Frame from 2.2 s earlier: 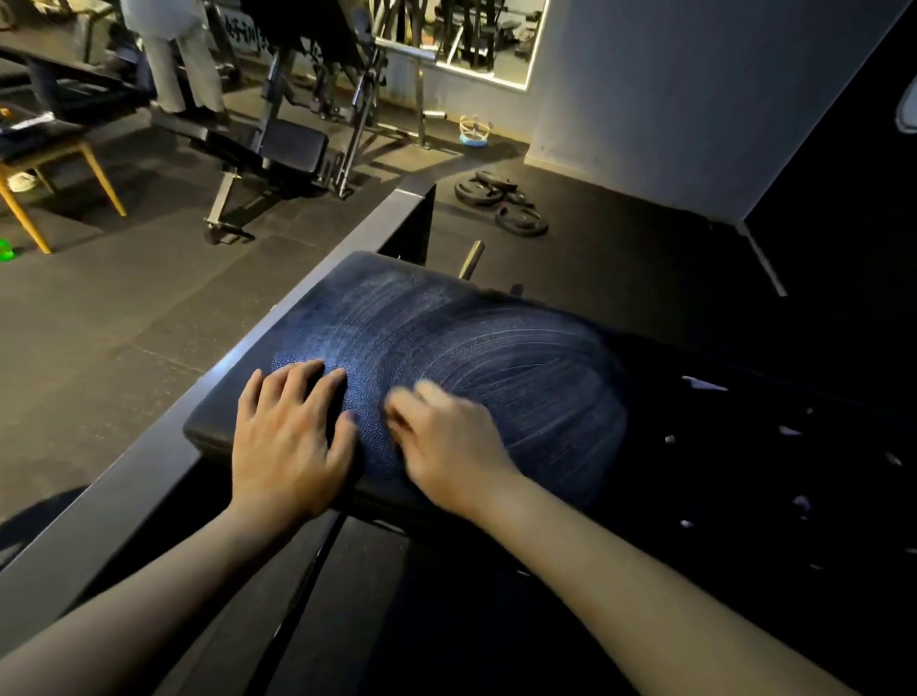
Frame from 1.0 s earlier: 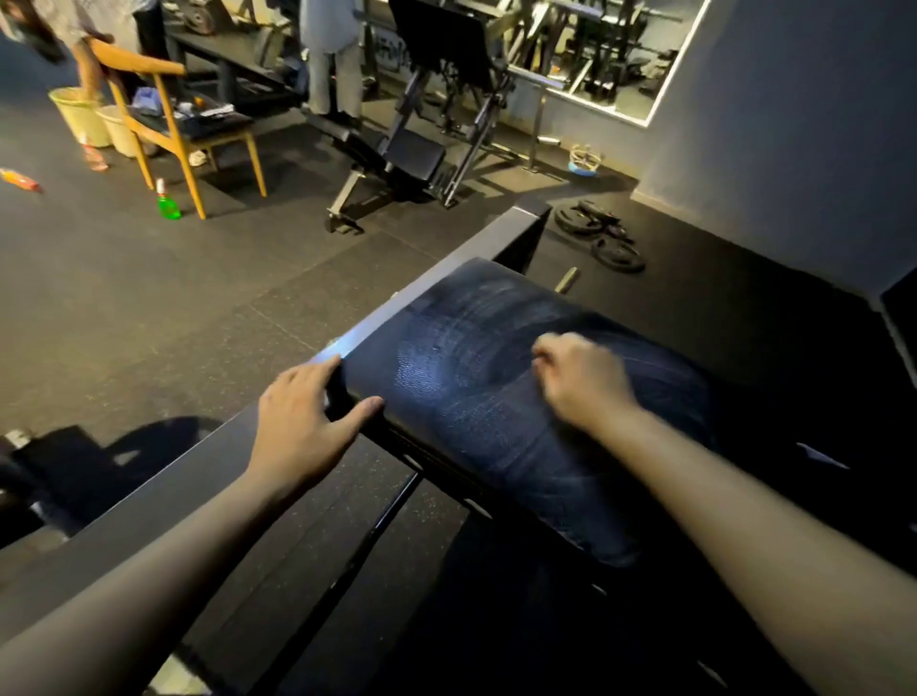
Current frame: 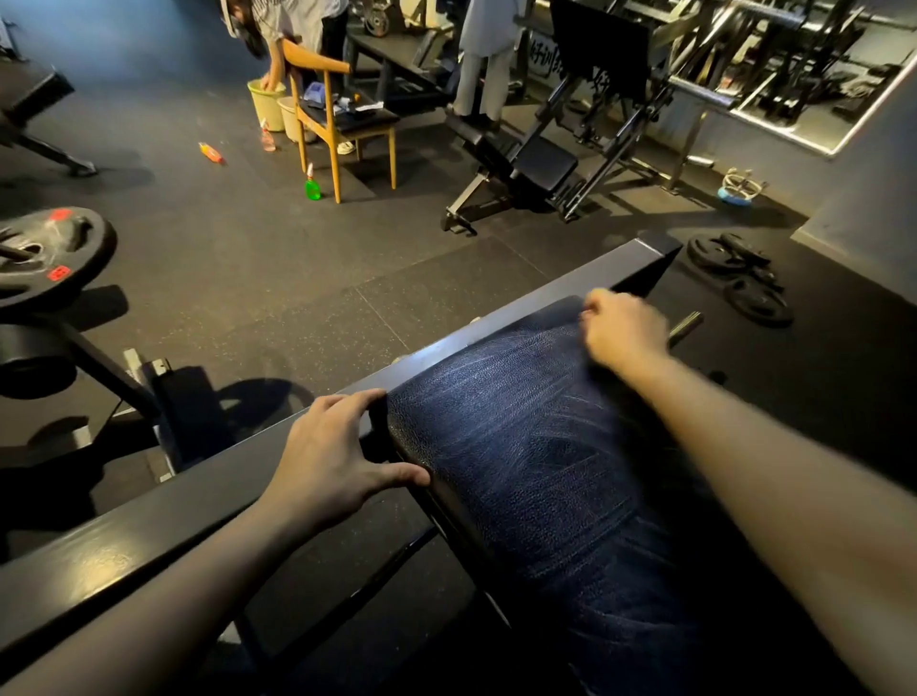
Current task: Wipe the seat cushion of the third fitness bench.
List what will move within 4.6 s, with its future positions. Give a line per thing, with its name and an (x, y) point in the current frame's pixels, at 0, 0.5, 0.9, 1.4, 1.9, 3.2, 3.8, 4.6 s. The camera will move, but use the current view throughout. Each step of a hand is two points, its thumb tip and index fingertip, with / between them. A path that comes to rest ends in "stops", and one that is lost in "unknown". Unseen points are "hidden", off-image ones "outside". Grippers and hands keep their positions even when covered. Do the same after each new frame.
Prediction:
dark red cloth: (586, 319) (568, 308) (445, 420) (490, 389) (591, 396) (720, 591) (809, 518) (792, 435)
left hand: (444, 482)/(391, 388) (461, 462)/(410, 378) (462, 461)/(408, 375) (462, 463)/(406, 377) (455, 461)/(406, 386) (568, 487)/(541, 421) (542, 454)/(531, 427) (538, 453)/(529, 431)
right hand: (591, 316)/(592, 313) (572, 307)/(571, 308) (454, 416)/(451, 413) (505, 384)/(499, 380) (600, 403)/(598, 393) (723, 590)/(719, 581) (810, 527)/(809, 514) (796, 442)/(804, 430)

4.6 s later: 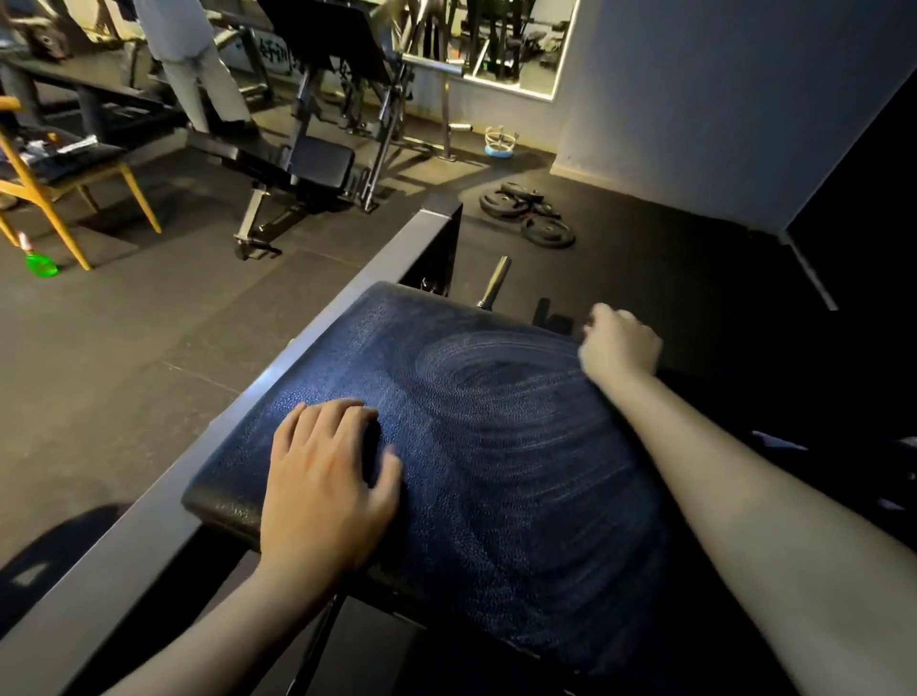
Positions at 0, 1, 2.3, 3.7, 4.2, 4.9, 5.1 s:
dark red cloth: (587, 330) (390, 361) (270, 466) (394, 333) (451, 295) (403, 439) (459, 426)
left hand: (390, 450)/(376, 432) (287, 478)/(257, 461) (266, 517)/(212, 457) (313, 463)/(270, 429) (282, 478)/(268, 437) (343, 451)/(329, 420) (344, 454)/(334, 425)
right hand: (591, 334)/(593, 323) (381, 354)/(379, 352) (299, 472)/(264, 450) (405, 345)/(404, 343) (462, 301)/(463, 299) (430, 451)/(421, 442) (489, 429)/(472, 421)

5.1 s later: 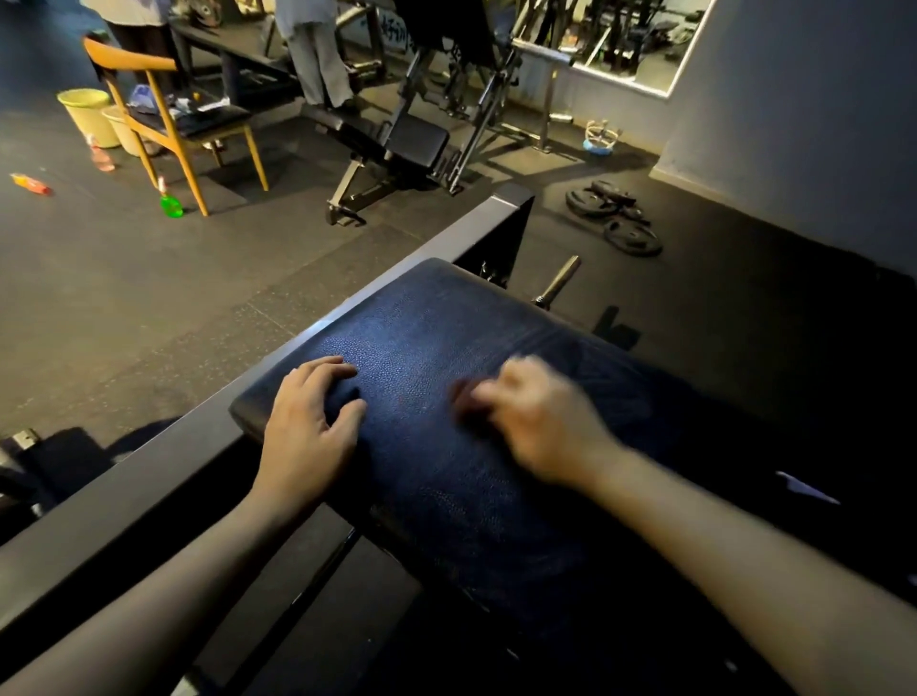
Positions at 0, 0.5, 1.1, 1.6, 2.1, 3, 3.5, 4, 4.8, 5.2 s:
dark red cloth: (467, 399) (473, 467) (548, 459) (501, 597) (601, 473) (658, 388) (561, 398) (593, 344) (527, 338) (582, 462)
left hand: (358, 400)/(359, 376) (391, 426)/(393, 399) (419, 449)/(423, 418) (418, 450)/(421, 419) (423, 449)/(423, 419) (423, 453)/(423, 434) (421, 442)/(420, 420) (413, 432)/(412, 412) (408, 437)/(403, 410) (405, 444)/(403, 416)
right hand: (494, 407)/(480, 397) (504, 479)/(492, 464) (566, 470)/(554, 454) (518, 625)/(507, 601) (575, 520)/(585, 477) (662, 411)/(645, 384) (600, 418)/(564, 398) (614, 365)/(587, 342) (544, 358)/(517, 350) (629, 493)/(588, 465)

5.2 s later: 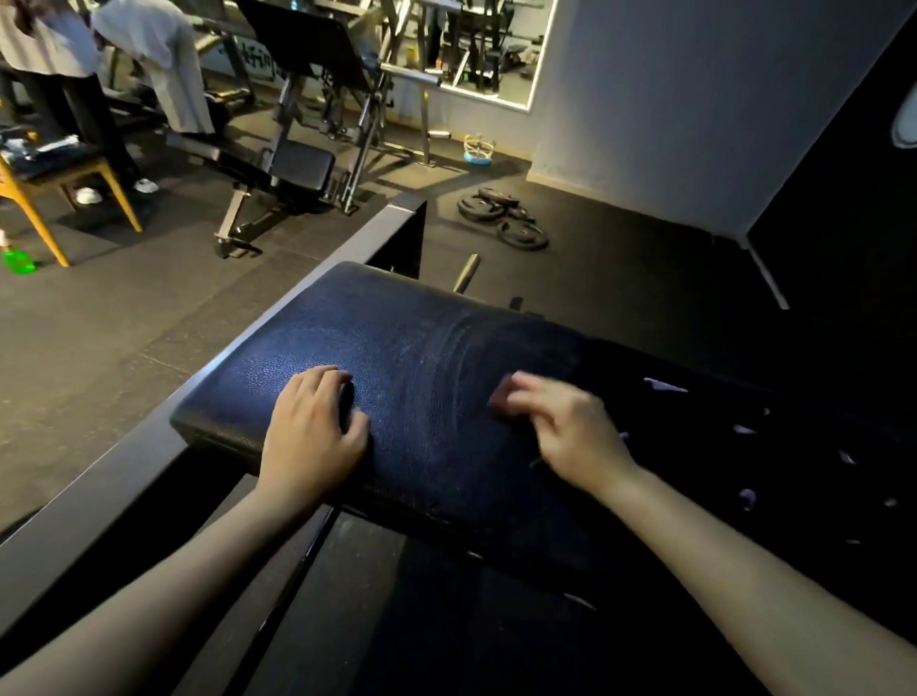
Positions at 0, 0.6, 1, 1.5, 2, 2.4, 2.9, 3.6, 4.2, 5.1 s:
dark red cloth: (503, 396) (600, 474) (697, 577) (848, 607) outside (599, 514) (570, 480) (749, 505) (754, 441) hidden
left hand: (353, 413)/(345, 394) (525, 480)/(517, 444) (680, 534)/(652, 520) (841, 628)/(806, 618) (715, 558)/(697, 544) (537, 479)/(532, 462) (522, 459)/(521, 423) (537, 461)/(529, 430) stops
right hand: (541, 410)/(508, 397) (618, 465)/(612, 436) (699, 520)/(666, 531) (877, 590)/(840, 576) outside (612, 528)/(612, 518) (591, 499)/(584, 485) (757, 509)/(750, 507) (767, 445)/(762, 449) (601, 378)/(595, 375)

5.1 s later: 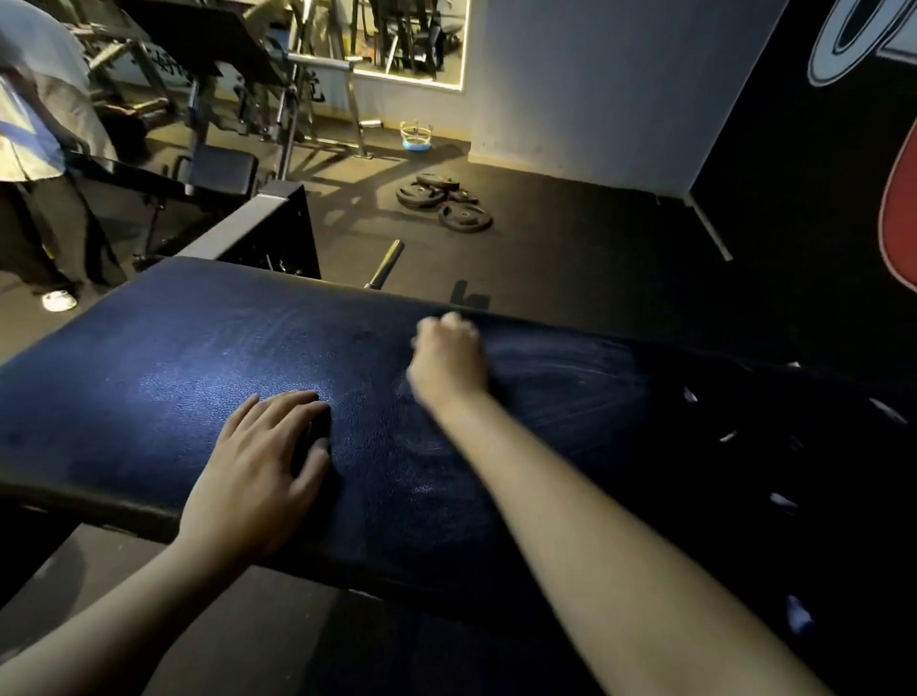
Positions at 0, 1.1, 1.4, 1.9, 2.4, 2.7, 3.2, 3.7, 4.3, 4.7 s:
dark red cloth: hidden hidden (505, 334) (407, 482) (366, 487) (748, 549) (894, 581) (842, 558) (769, 642) (760, 414)
left hand: (324, 443)/(328, 414) (322, 445)/(332, 415) (318, 445)/(327, 418) (317, 448)/(327, 422) (317, 450)/(327, 427) (334, 472)/(341, 442) (551, 517)/(526, 472) (540, 512)/(524, 472) (556, 514)/(531, 462) (600, 510)/(574, 462)
right hand: (425, 345)/(425, 343) (462, 316)/(462, 310) (518, 347)/(514, 348) (420, 496)/(423, 488) (382, 507)/(379, 494) (754, 557)/(759, 546) (914, 585)/(908, 580) (871, 564)/(862, 554) (785, 652)/(776, 616) (768, 415)/(767, 408)

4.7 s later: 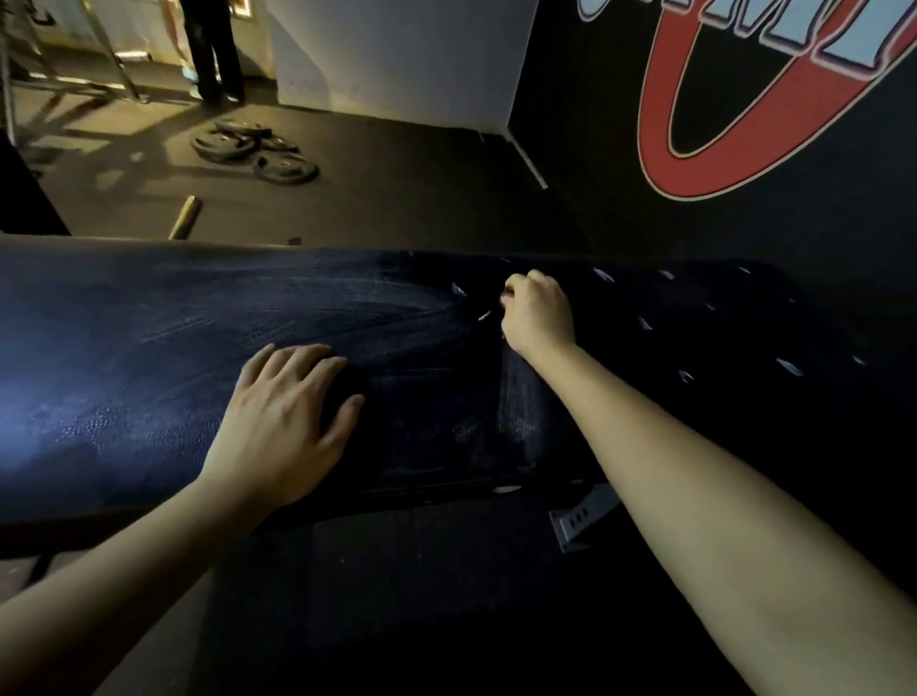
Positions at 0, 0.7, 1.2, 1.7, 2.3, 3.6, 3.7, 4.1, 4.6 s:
dark red cloth: (507, 294) (462, 256) (465, 318) (460, 421) (400, 281) (371, 282) (451, 287) (344, 358) (446, 435)
left hand: (358, 397)/(345, 367) (356, 401)/(342, 371) (362, 399)/(346, 372) (365, 401)/(346, 374) (354, 399)/(343, 376) (349, 403)/(345, 382) (349, 400)/(345, 381) (328, 405)/(326, 381) (336, 405)/(327, 384)
right hand: (511, 293)/(513, 289) (464, 262)/(472, 251) (461, 323)/(466, 316) (457, 423)/(459, 417) (402, 285)/(404, 277) (372, 289)/(375, 285) (453, 292)/(455, 288) (346, 367)/(345, 360) (457, 442)/(452, 436)

